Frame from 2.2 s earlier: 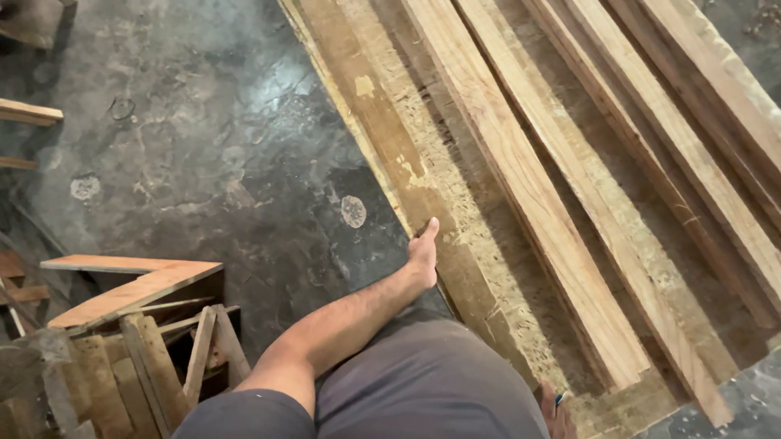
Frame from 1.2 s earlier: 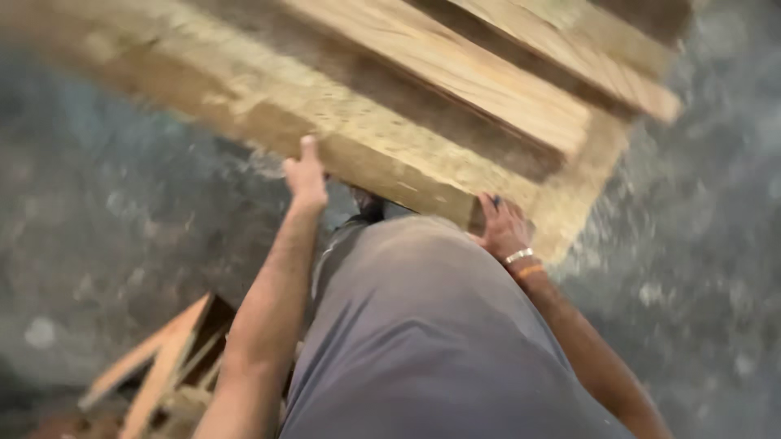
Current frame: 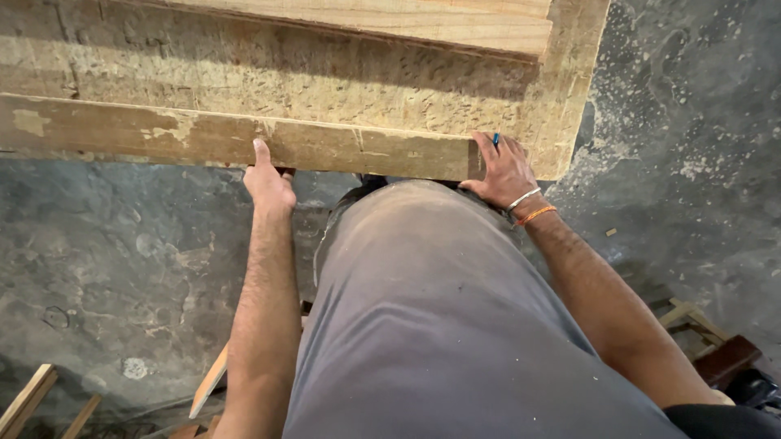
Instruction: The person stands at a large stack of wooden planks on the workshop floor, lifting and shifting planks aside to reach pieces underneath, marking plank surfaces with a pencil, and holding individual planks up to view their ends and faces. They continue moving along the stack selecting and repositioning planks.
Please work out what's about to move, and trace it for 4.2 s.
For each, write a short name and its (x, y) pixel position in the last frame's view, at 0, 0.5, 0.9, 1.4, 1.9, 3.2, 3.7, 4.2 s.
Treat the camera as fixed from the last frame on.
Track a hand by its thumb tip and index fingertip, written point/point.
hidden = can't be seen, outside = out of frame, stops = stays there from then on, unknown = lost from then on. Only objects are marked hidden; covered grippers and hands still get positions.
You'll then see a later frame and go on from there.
long brown plywood strip: (232, 139) (228, 137) (195, 133) outside outside outside outside outside
blue pencil: (495, 141) (498, 152) (487, 153) (362, 118) (166, 107) outside outside outside
left hand: (253, 136)/(264, 143) (256, 132)/(267, 138) (262, 128)/(277, 134) (260, 109)/(279, 123) (115, 109)/(138, 104) outside outside outside
right hand: (463, 188)/(476, 131) (466, 183)/(483, 127) (455, 179)/(475, 125) (337, 129)/(331, 103) (149, 123)/(127, 88) outside outside outside

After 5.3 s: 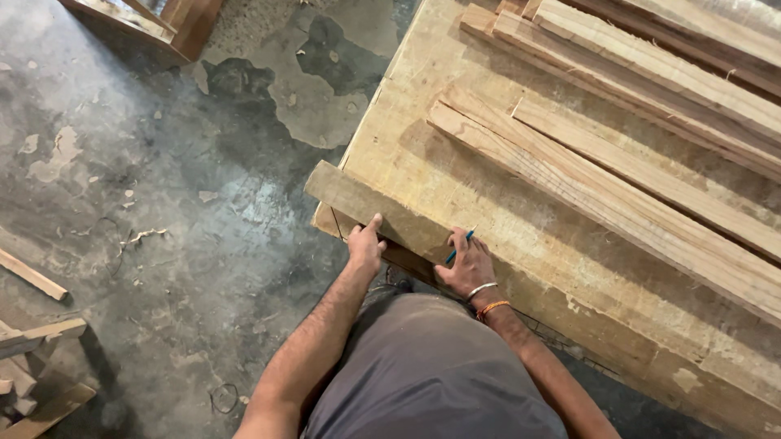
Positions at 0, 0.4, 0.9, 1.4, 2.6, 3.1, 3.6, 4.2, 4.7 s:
long brown plywood strip: (561, 317) (563, 315) (562, 314) (560, 316) (546, 308) (540, 302) (528, 293) (522, 288) (521, 292)
blue pencil: (459, 246) (459, 247) (459, 247) (459, 248) (453, 245) (450, 246) (398, 185) (391, 179) (392, 178)
left hand: (379, 210)/(377, 214) (379, 210)/(378, 215) (380, 209)/(380, 216) (367, 201)/(359, 205) (359, 207)/(356, 212) stops
right hand: (432, 263)/(447, 223) (432, 263)/(447, 222) (431, 262)/(447, 220) (431, 262)/(447, 220) (425, 261)/(439, 219) (423, 261)/(437, 229) (376, 207)/(375, 178) (369, 196)/(369, 174) (368, 194)/(375, 177)

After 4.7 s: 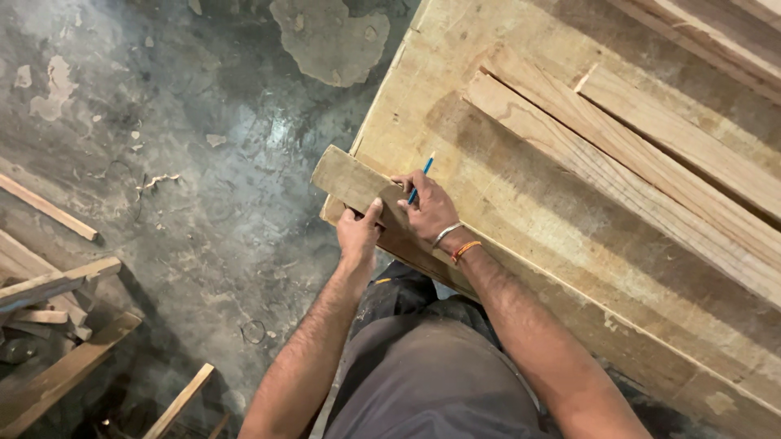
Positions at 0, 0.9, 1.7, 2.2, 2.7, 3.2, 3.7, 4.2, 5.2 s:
long brown plywood strip: (561, 322) (585, 325) (589, 329) (624, 353) (659, 376) (721, 411) outside outside outside
blue pencil: (421, 179) (528, 254) (528, 253) (581, 288) (711, 371) outside outside outside outside
left hand: (378, 197)/(374, 202) (368, 196)/(348, 189) (377, 182)/(368, 171) (497, 260)/(495, 253) (668, 371)/(671, 355) outside/(777, 422) outside outside outside
right hand: (391, 197)/(400, 177) (498, 256)/(518, 258) (495, 255)/(516, 258) (547, 286)/(567, 292) (679, 370)/(700, 375) outside outside outside outside

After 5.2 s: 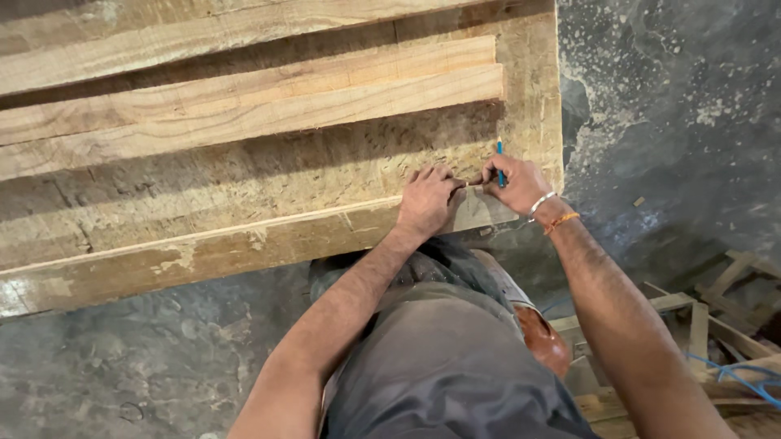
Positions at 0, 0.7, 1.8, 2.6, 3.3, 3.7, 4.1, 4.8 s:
long brown plywood strip: (250, 248) (261, 248) (187, 251) outside outside outside outside outside
blue pencil: (500, 163) (502, 164) (309, 193) (85, 240) outside outside outside outside
left hand: (465, 196)/(461, 187) (466, 196)/(464, 187) (164, 237)/(88, 257) outside outside outside outside outside
right hand: (478, 187)/(482, 176) (480, 184)/(483, 175) (300, 211)/(294, 202) (79, 258)/(71, 240) outside outside outside outside

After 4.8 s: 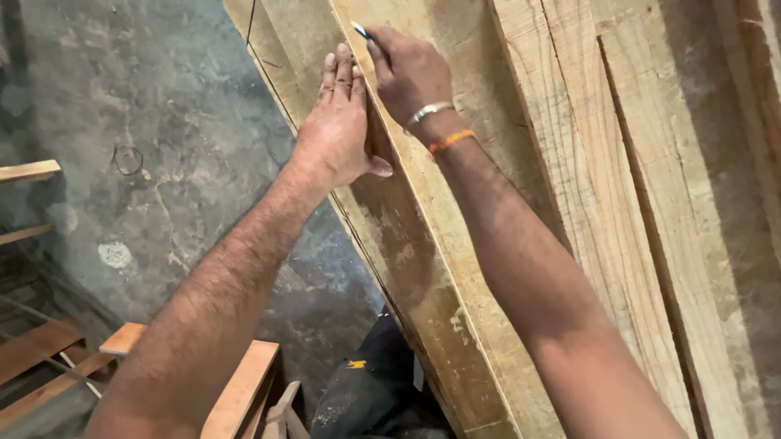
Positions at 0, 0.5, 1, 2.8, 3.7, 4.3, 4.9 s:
long brown plywood strip: (403, 250) (400, 247) (403, 248) (459, 379) (488, 430) (488, 432) outside
blue pencil: (364, 33) (342, 8) (349, 27) hidden hidden hidden hidden
left hand: (384, 175)/(350, 62) (383, 177)/(350, 64) (384, 177)/(352, 64) (465, 341)/(430, 258) outside/(507, 429) outside outside/(502, 429)
right hand: (363, 35)/(358, 19) outside (345, 27)/(345, 19) unknown

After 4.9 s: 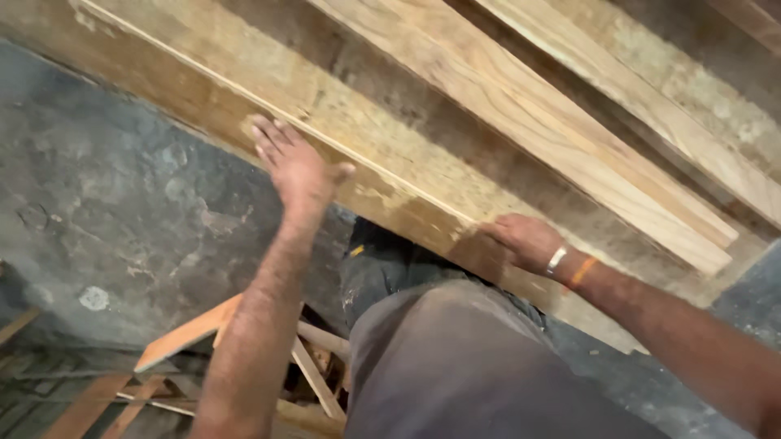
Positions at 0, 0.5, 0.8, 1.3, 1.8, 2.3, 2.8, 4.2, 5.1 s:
long brown plywood strip: (305, 159) (371, 190) (366, 193) (372, 194) (418, 219) (484, 257) (486, 252) (457, 236) (475, 245)
blue pencil: hidden hidden hidden hidden hidden (559, 244) (543, 245) hidden (638, 294)
left hand: (354, 167)/(276, 121) (460, 224)/(394, 187) (461, 224)/(398, 190) (459, 223)/(396, 187) (439, 213)/(378, 181) (541, 267)/(480, 238) (538, 268)/(480, 238) (530, 267)/(473, 237) (533, 262)/(474, 232)
right hand: (503, 246)/(476, 227) (619, 305)/(603, 297) (479, 215)/(479, 217) (432, 200)/(426, 193) (649, 321)/(633, 311) (568, 253)/(556, 242) (546, 251)/(535, 239) (634, 311)/(613, 297) (618, 308)/(616, 298)

